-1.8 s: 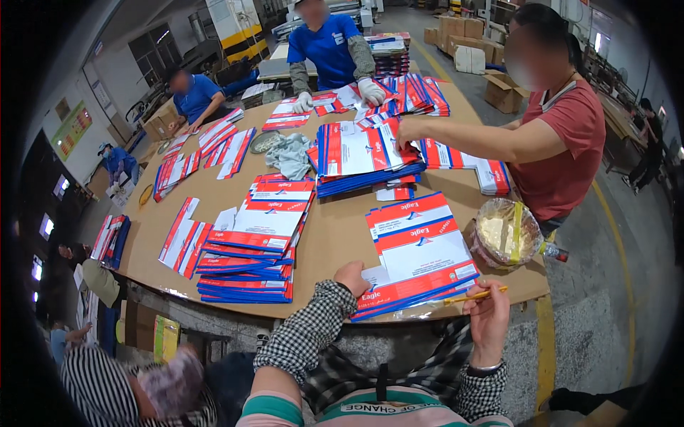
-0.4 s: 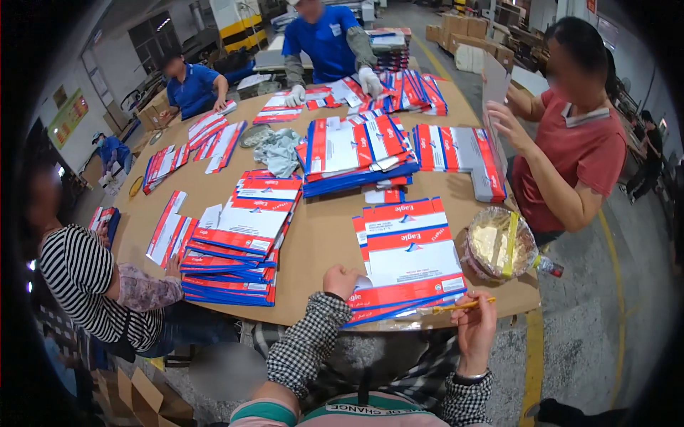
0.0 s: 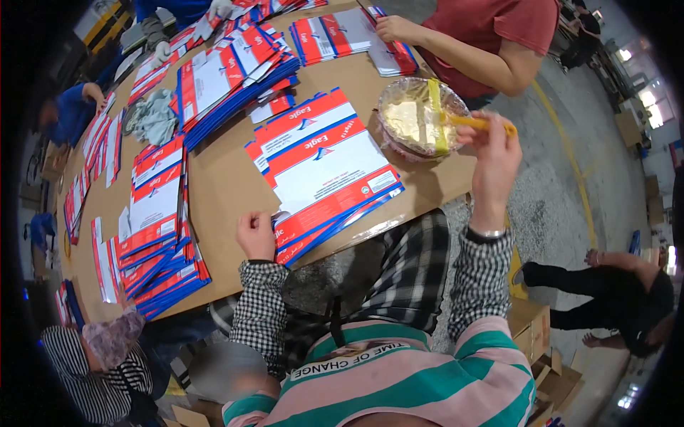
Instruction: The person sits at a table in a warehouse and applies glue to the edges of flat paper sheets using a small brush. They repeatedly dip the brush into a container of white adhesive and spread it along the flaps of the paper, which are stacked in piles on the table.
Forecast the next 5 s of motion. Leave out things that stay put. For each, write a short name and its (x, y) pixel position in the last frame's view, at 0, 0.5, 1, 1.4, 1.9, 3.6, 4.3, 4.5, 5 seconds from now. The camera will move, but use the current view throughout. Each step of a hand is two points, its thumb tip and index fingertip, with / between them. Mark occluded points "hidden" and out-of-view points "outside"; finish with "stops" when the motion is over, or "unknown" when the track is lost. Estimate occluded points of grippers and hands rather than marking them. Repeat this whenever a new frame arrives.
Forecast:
yellow glue brush: (476, 124) (404, 104) (425, 102) (367, 133) (326, 165) (318, 169) (315, 168) (310, 168) (311, 160)
red, white and blue Eagle carton sheet: (324, 178) (324, 180) (328, 176) (328, 156) (326, 155) stops
left hand: (265, 214)/(262, 217) (261, 216)/(261, 219) (265, 213)/(262, 217) (269, 196)/(268, 193) (273, 202)/(270, 197) stops
right hand: (490, 117)/(478, 114) (406, 87)/(408, 96) (431, 84)/(428, 89) (397, 106)/(384, 111) (343, 142)/(333, 147) (335, 146)/(324, 149) (328, 154)/(318, 152) (325, 154)/(314, 153) (324, 153)/(311, 150)

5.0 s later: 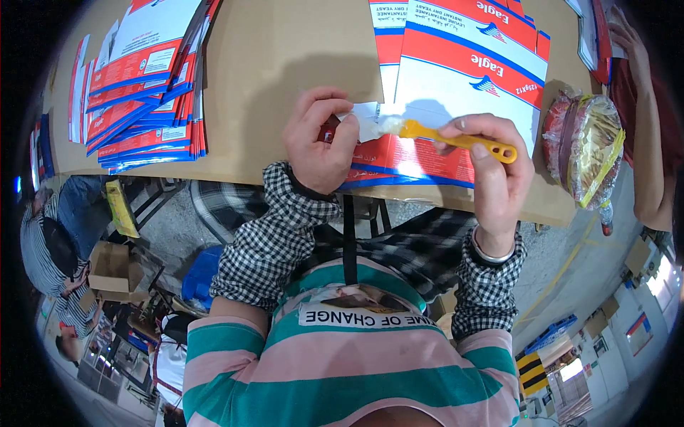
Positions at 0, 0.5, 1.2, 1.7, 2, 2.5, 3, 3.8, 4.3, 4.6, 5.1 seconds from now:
yellow glue brush: (449, 139) (455, 143) (437, 118) (438, 117) (441, 114) (519, 194) (538, 261) (536, 277) (549, 299) (546, 295) (542, 279)
red, white and blue Eagle carton sheet: (460, 107) (461, 106) (459, 101) (459, 102) (456, 104) (456, 111) (443, 109) (432, 153) (109, 35) (165, 11) (153, 26)
red, white and blue Eagle carton sheet: hidden hidden hidden hidden hidden hidden hidden (290, 405) (290, 405) (290, 405) (383, 266)
left hand: (349, 118)/(347, 109) (346, 120)/(346, 109) (347, 120)/(346, 109) (344, 119)/(345, 108) (349, 115)/(347, 107) (361, 92)/(349, 70) (347, 125)/(337, 101) (387, 179)/(396, 171) (110, 84)/(128, 71) (136, 52)/(151, 49) (353, 196)/(352, 129)
right hand: (472, 147)/(460, 128) (484, 140)/(471, 125) (468, 107)/(458, 98) (469, 105)/(459, 96) (481, 105)/(466, 96) (560, 210)/(550, 192) (565, 282)/(562, 266) (564, 301)/(560, 284) (572, 328)/(571, 309) (572, 328)/(570, 308) (573, 307)/(570, 286)

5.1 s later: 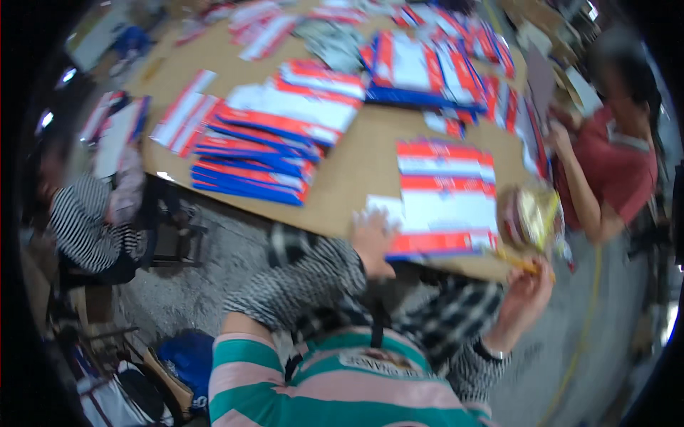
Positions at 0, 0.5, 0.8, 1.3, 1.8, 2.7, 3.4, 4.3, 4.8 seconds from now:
yellow glue brush: (522, 264) (516, 270) (511, 269) (516, 272) (501, 257) (427, 218) stops
red, white and blue Eagle carton sheet: (445, 208) (450, 210) (464, 208) (465, 208) (458, 218) (442, 174) (436, 175) stops
left hand: (390, 268)/(396, 220) (385, 244)/(391, 198) (384, 246)/(386, 199) (381, 232)/(378, 197) (388, 218)/(380, 203) (373, 217)/(374, 214) stops
right hand: (550, 268)/(540, 259) (540, 275)/(532, 268) (538, 275)/(531, 268) (539, 275)/(531, 269) (530, 259)/(520, 252) (447, 212)/(440, 212) (447, 213)/(439, 213) (440, 217)/(434, 216) (437, 218)/(431, 216)

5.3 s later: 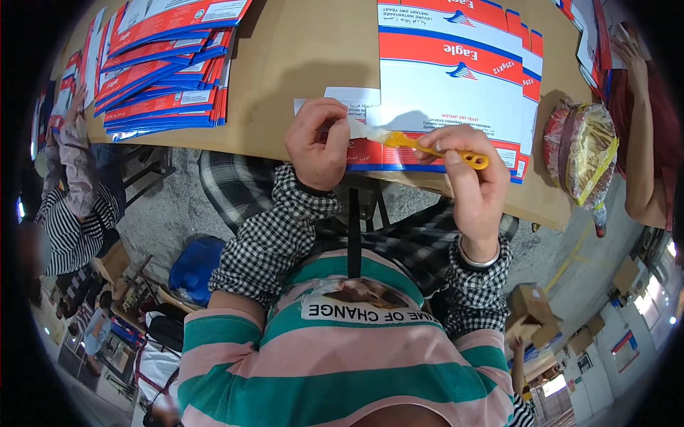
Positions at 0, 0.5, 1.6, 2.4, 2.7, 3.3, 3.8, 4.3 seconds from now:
yellow glue brush: (427, 147) (431, 148) (431, 121) (421, 115) (420, 110) (429, 127) (499, 153) (525, 228)
left hand: (340, 119)/(342, 115) (339, 120)/(341, 116) (339, 121)/(341, 117) (340, 120)/(342, 116) (340, 121)/(342, 117) (340, 117)/(342, 113) (344, 105)/(344, 100) (354, 108)/(345, 99)
right hand: (443, 154)/(436, 148) (454, 146)/(444, 141) (459, 108)/(445, 111) (447, 103)/(435, 104) (444, 99)/(433, 102) (464, 111)/(444, 112) (543, 162)/(528, 152) (556, 243)/(549, 230)

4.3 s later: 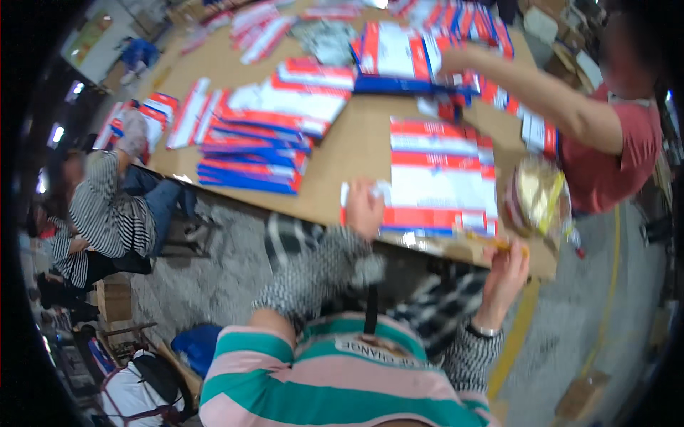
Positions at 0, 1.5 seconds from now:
yellow glue brush: (492, 242) (523, 219)
red, white and blue Eagle carton sheet: (431, 186) (284, 115)
left hand: (375, 198)/(370, 193) (220, 127)/(225, 132)
right hand: (517, 242)/(510, 237) (562, 233)/(548, 224)

